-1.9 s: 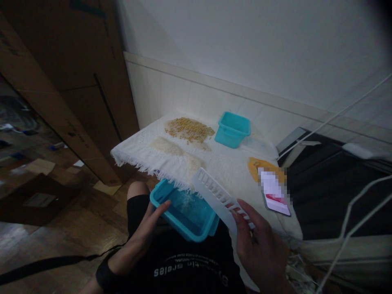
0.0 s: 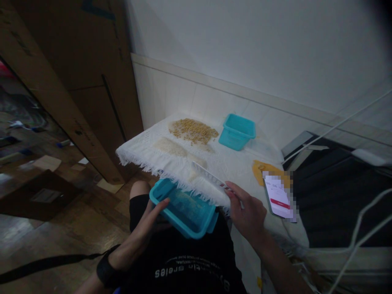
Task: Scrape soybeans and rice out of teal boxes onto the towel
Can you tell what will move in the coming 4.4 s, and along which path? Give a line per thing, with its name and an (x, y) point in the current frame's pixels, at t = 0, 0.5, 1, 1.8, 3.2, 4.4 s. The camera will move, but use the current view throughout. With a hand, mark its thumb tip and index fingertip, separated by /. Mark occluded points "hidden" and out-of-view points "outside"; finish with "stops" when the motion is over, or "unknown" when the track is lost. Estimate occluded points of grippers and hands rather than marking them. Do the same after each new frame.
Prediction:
teal plastic box: (184, 209) (183, 207) (180, 205) (177, 202) (179, 205) (181, 206)
white slotted plastic scraper: (213, 180) (206, 193) (208, 167) (197, 182) (226, 163) (229, 179)
left hand: (168, 197)/(163, 191) (167, 195)/(164, 190) (164, 194)/(162, 188) (161, 193)/(160, 185) (163, 194)/(161, 187) (166, 193)/(164, 188)
right hand: (230, 191)/(225, 183) (230, 203)/(220, 200) (227, 177)/(221, 168) (220, 192)/(211, 187) (240, 174)/(238, 167) (243, 177)/(248, 174)

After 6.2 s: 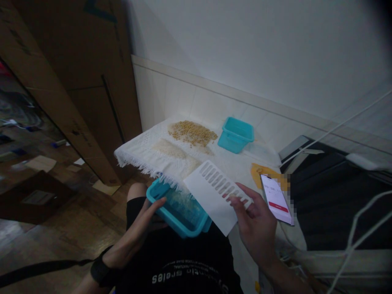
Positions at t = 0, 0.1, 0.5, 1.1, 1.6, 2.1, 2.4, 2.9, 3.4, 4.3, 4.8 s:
white slotted plastic scraper: (217, 194) (217, 193) (207, 174) (197, 192) (190, 181) (194, 189) (214, 159) (203, 174) (199, 160) (224, 173) (216, 175)
right hand: (234, 197)/(236, 186) (234, 197)/(236, 185) (225, 183)/(219, 176) (222, 200)/(212, 194) (212, 191)/(201, 186) (218, 198)/(209, 189) (228, 166)/(224, 160) (220, 185)/(210, 177) (215, 170)/(208, 162) (236, 171)/(240, 166) (230, 173)/(232, 167)

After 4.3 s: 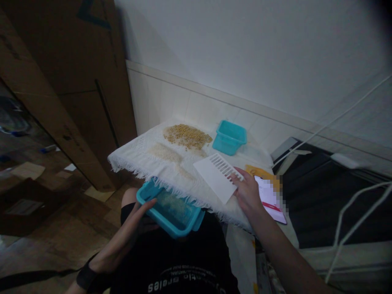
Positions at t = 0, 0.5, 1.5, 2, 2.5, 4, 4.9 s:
teal plastic box: (170, 210) (169, 208) (164, 204) (160, 203) (157, 203) (151, 200) (150, 201)
white slotted plastic scraper: (218, 176) (210, 178) (208, 171) (196, 180) (205, 168) (202, 167) (181, 178)
pile of white rice: (168, 155) (168, 154) (166, 154) (165, 154) (165, 154) (165, 154) (160, 153)
right hand: (230, 173)/(234, 168) (224, 175)/(226, 170) (220, 169)/(223, 164) (206, 174)/(209, 168) (216, 166)/(220, 160) (212, 165)/(216, 160) (191, 170)/(194, 164)

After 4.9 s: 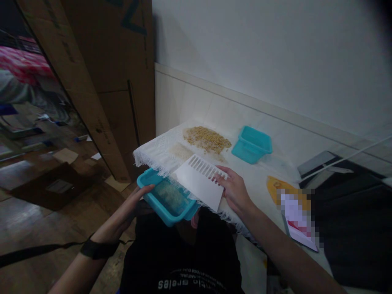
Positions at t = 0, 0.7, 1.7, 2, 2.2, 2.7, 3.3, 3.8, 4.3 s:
white slotted plastic scraper: (202, 180) (195, 163) (181, 172) (174, 181) (196, 169) (201, 161) (200, 160) (195, 174) (196, 185)
right hand: (214, 174)/(216, 167) (211, 175)/(204, 167) (199, 184)/(187, 176) (200, 198)/(185, 191) (213, 182)/(206, 173) (219, 180)/(211, 171) (214, 168)/(208, 162) (215, 190)/(206, 179) (217, 210)/(207, 199)

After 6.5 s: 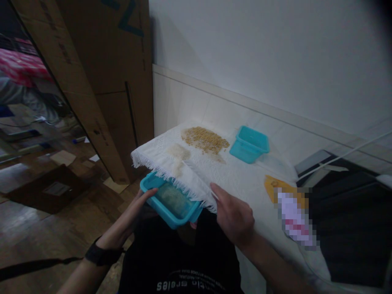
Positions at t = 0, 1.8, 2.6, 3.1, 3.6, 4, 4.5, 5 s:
teal plastic box: (171, 199) hidden hidden (164, 196) stops
white slotted plastic scraper: (201, 180) (172, 177) (161, 180) (189, 164) (185, 167) (174, 174) (166, 177) (179, 188)
right hand: (218, 200)/(210, 187) (192, 193)/(181, 184) (185, 197)/(171, 187) (207, 175)/(198, 167) (200, 178)/(192, 170) (194, 188)/(184, 180) (186, 194)/(175, 187) (202, 207)/(192, 199)

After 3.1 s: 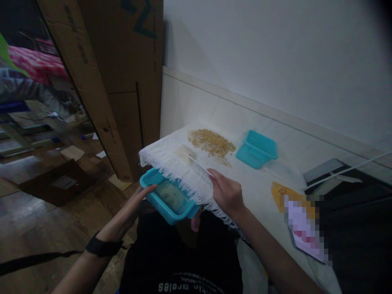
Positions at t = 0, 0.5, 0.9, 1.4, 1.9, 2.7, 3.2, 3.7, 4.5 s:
white slotted plastic scraper: (197, 166) (194, 169) (182, 175) (174, 178) (187, 189) (175, 182) (173, 167) (202, 164) (192, 174)
right hand: (215, 178)/(207, 169) (208, 181)/(201, 172) (202, 190)/(193, 181) (194, 195)/(183, 188) (210, 210)/(200, 201) (193, 209)/(186, 198) (194, 184)/(181, 176) (214, 174)/(207, 167) (213, 188)/(201, 175)

